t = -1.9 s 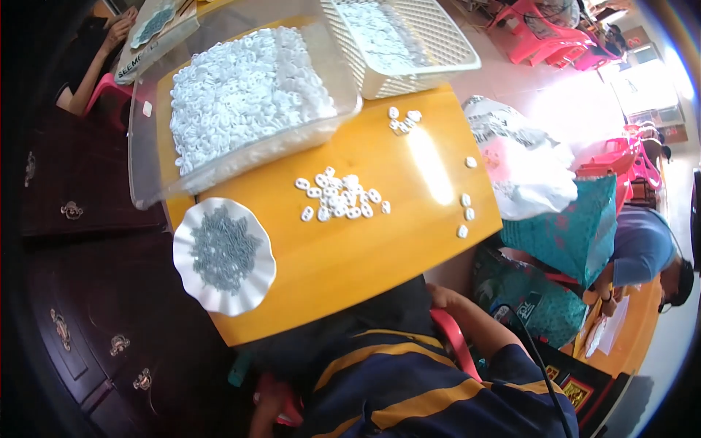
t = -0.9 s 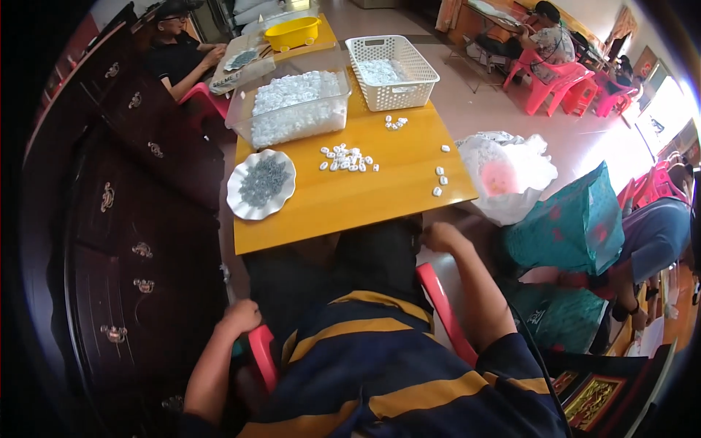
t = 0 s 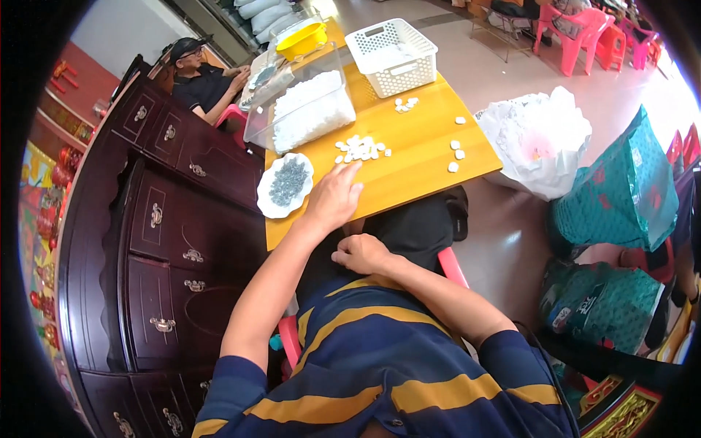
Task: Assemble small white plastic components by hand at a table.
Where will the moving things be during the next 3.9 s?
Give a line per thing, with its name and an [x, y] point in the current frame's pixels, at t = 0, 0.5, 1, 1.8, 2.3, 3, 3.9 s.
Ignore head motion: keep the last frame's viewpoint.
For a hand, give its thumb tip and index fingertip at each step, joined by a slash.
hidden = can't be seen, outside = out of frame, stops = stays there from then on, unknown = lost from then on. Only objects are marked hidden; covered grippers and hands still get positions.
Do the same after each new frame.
small white oval plastic shell: [388, 152] [388, 152] [388, 152] [388, 152] [388, 152] [388, 152] [369, 196]
left hand: [356, 184]/[358, 165] [395, 127]/[396, 112] [401, 126]/[401, 108] [408, 175]/[408, 164] [386, 214]/[388, 206] [356, 227]/[356, 226] [352, 196]/[356, 195]
right hand: [335, 257]/[343, 258] [336, 252]/[343, 254] [335, 250]/[342, 252] [338, 246]/[341, 244] [357, 288]/[370, 287] [390, 150]/[396, 146] [374, 193]/[375, 189]

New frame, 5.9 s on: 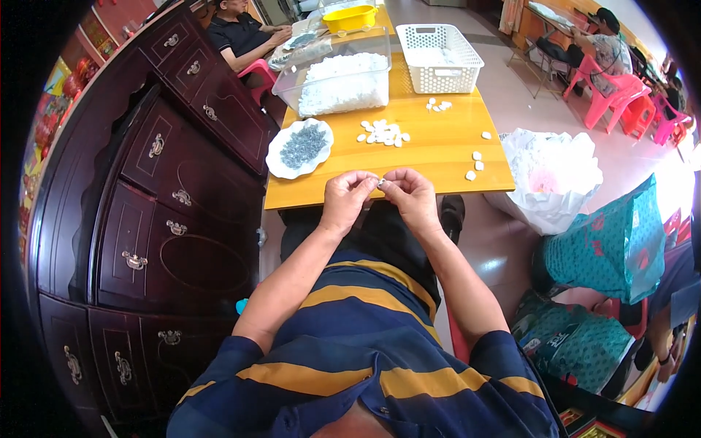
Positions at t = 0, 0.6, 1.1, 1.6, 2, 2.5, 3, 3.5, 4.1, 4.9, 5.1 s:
small white oval plastic shell: [381, 183] [394, 177] [415, 168] [412, 170] [415, 169] [413, 170] [409, 174] [407, 175] [400, 176] stops
left hand: [376, 180]/[378, 180] [382, 174]/[384, 168] [394, 157]/[396, 145] [389, 169]/[387, 160] [398, 164]/[394, 159] [398, 164]/[393, 162] [398, 170]/[402, 160] [401, 169]/[405, 160] [398, 176]/[402, 166] stops
right hand: [384, 182]/[387, 179] [396, 178]/[398, 174] [416, 168]/[418, 163] [413, 169]/[415, 165] [417, 169]/[418, 164] [416, 172]/[417, 168] [413, 172]/[414, 168] [410, 174]/[409, 171] [405, 175]/[403, 172] [404, 173]/[400, 176] [404, 173]/[399, 176]

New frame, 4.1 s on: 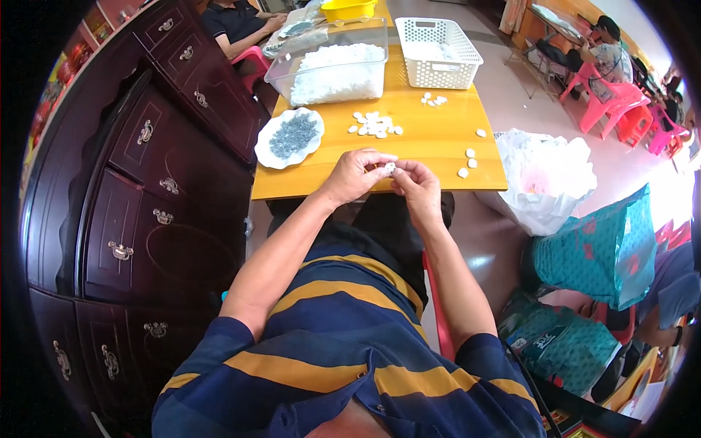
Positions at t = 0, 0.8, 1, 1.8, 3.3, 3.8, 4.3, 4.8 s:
small white oval plastic shell: [391, 170] [392, 169] [389, 169] hidden [463, 154] stops
left hand: [389, 170]/[394, 160] [391, 176]/[394, 162] [390, 174]/[392, 162] [412, 168]/[414, 159] [452, 128]/[439, 98] [438, 148]/[432, 116] [461, 139]/[465, 121] [389, 175]/[390, 141]
right hand: [396, 169]/[395, 166] [396, 167]/[392, 170] [396, 167]/[390, 170] [415, 163]/[408, 163] [426, 161]/[425, 165] [429, 159]/[428, 165] [436, 161]/[436, 165] [413, 173]/[424, 156]

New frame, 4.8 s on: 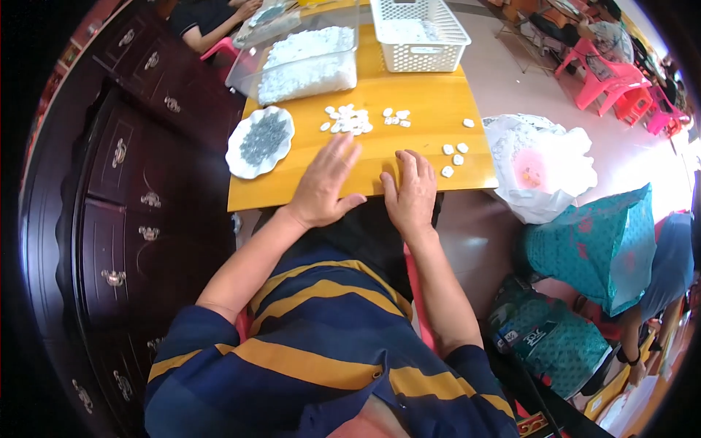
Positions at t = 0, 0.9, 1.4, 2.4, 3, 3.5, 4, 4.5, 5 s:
left hand: [366, 180]/[365, 142] [386, 233]/[392, 226] [368, 241]/[382, 231] [369, 245]/[385, 233] [366, 238]/[377, 235] [363, 243]/[372, 241] [367, 273]/[375, 271] [371, 263]/[380, 263] [365, 247]/[370, 242]
right hand: [393, 174]/[405, 154] [464, 182]/[463, 176] [435, 246]/[434, 246] [402, 224]/[402, 226] [379, 143]/[381, 143] [361, 155]/[365, 154] [364, 171]/[368, 170] [395, 194]/[399, 190] [417, 219]/[421, 211]

